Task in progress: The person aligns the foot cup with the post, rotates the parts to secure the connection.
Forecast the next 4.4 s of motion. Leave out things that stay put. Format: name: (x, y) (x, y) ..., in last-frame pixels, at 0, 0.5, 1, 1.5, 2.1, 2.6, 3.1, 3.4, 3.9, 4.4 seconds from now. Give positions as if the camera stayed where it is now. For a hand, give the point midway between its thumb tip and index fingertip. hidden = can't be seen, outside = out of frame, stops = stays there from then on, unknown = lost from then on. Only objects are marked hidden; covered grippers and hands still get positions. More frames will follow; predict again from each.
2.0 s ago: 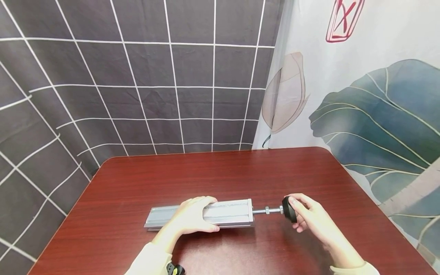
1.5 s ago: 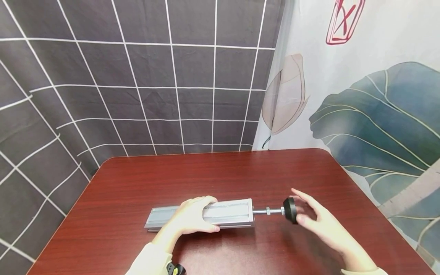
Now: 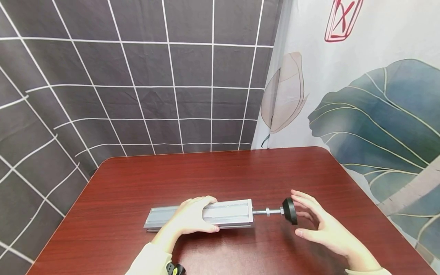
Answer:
right hand: (298, 214) (296, 216) (294, 208) (293, 205) (300, 216) (295, 216) (293, 207) (293, 206) (300, 217) (296, 218)

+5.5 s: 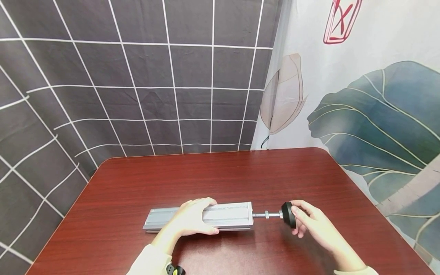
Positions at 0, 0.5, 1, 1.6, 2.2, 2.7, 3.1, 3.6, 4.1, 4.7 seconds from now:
right hand: (293, 208) (296, 205) (299, 222) (294, 216) (292, 208) (297, 207) (296, 220) (293, 215) (292, 210) (296, 215)

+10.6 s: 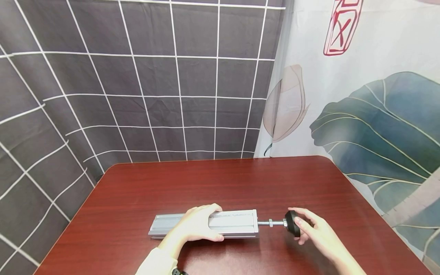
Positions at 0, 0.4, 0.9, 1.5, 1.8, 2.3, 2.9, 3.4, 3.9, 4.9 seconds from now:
right hand: (296, 215) (300, 224) (295, 229) (293, 222) (292, 219) (292, 215) (293, 215) (299, 222) (296, 227) (293, 218)

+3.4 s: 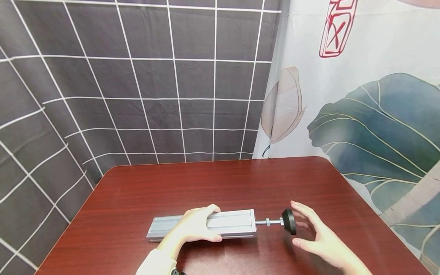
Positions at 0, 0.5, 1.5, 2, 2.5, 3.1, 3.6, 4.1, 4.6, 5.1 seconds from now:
right hand: (297, 222) (293, 227) (291, 218) (294, 228) (292, 228) (290, 220) (295, 219) (293, 231) (292, 223) (291, 220)

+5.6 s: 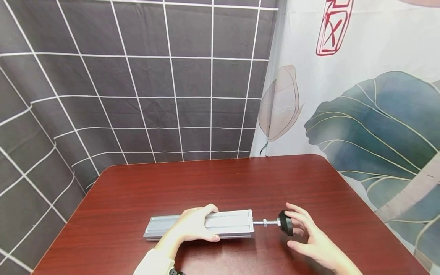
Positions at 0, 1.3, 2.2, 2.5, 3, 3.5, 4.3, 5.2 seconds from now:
right hand: (291, 228) (288, 213) (290, 218) (289, 226) (288, 223) (287, 219) (290, 228) (288, 220)

